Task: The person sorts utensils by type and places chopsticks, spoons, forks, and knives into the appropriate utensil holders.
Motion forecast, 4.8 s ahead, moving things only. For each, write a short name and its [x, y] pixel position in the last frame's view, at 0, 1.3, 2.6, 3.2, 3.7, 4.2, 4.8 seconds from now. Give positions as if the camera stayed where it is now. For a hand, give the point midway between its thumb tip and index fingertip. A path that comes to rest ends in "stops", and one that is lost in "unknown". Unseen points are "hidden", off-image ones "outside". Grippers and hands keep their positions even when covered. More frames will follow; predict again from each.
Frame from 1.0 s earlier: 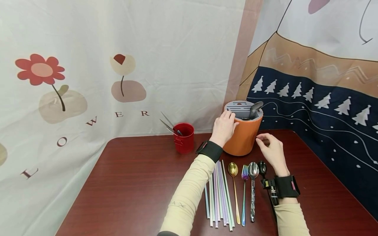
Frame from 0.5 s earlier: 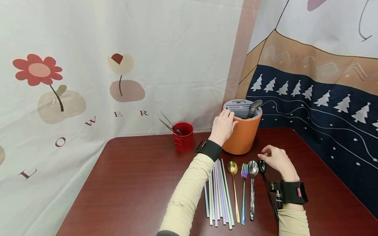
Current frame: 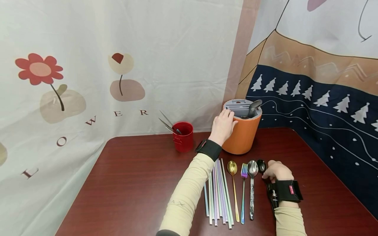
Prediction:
black long-handled spoon: [268, 188] [273, 168] [291, 133] [289, 131] [268, 109] [257, 111] [257, 111]
right hand: [270, 176] [274, 161] [291, 130] [289, 125] [272, 105] [261, 113] [262, 129]

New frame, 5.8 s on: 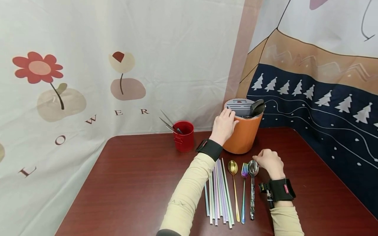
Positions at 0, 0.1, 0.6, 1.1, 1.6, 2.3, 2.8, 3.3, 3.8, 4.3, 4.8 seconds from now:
silver spoon with marbled handle: [253, 189] [253, 189] [252, 190] [254, 185] [259, 174] [267, 147] [276, 135] [283, 135] [281, 132] [278, 127] [273, 112]
right hand: [259, 161] [260, 166] [254, 181] [258, 176] [261, 168] [271, 144] [278, 134] [287, 131] [284, 130] [280, 125] [275, 108]

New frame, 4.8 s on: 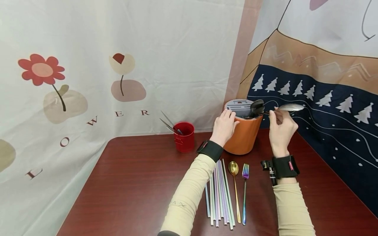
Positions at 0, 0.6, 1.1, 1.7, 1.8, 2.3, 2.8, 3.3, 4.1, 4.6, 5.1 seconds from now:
silver spoon with marbled handle: [273, 112] [259, 110] [259, 107] stops
iridescent fork: [245, 194] [245, 194] [245, 194] [245, 194] [245, 194] [245, 194] [244, 194] [245, 193] [251, 176] [256, 157] [262, 144]
right hand: [276, 109] [262, 113] [264, 119] [259, 136] [258, 139] [252, 167] [245, 181] [248, 180] [253, 168] [262, 150] [269, 141]

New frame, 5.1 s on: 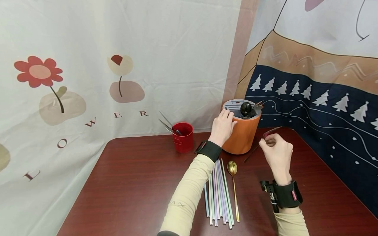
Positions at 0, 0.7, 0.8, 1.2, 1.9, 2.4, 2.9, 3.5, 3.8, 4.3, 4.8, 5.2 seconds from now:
iridescent fork: [260, 143] [279, 133] [282, 132] [288, 131] [280, 129] [268, 114] [257, 111] stops
right hand: [267, 140] [284, 131] [287, 131] [291, 130] [282, 127] [271, 112] [262, 113] [253, 134] [246, 145] [238, 173] [232, 182] [235, 179]

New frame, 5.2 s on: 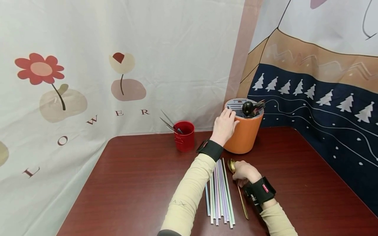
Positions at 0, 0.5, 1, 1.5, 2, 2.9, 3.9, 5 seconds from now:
gold long-handled spoon: [239, 188] [244, 172] [253, 144] [272, 134] [285, 133] [277, 116] [262, 109] [264, 108]
left hand: [239, 117] [239, 117] [239, 117] [239, 117] [239, 117] [239, 117] [240, 118] [205, 165]
right hand: [236, 179] [244, 167] [256, 141] [274, 131] [286, 129] [280, 112] [262, 113] [263, 115]

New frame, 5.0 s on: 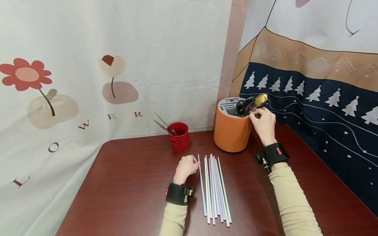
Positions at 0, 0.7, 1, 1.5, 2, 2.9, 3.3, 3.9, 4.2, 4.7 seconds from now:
light blue chopstick: [201, 184] [201, 184] [200, 180] [197, 162] [205, 140] [224, 102] [227, 104] stops
left hand: [200, 165] [201, 173] [199, 170] [197, 154] [206, 141] [227, 103] [225, 109] [216, 137] [211, 152] [205, 169]

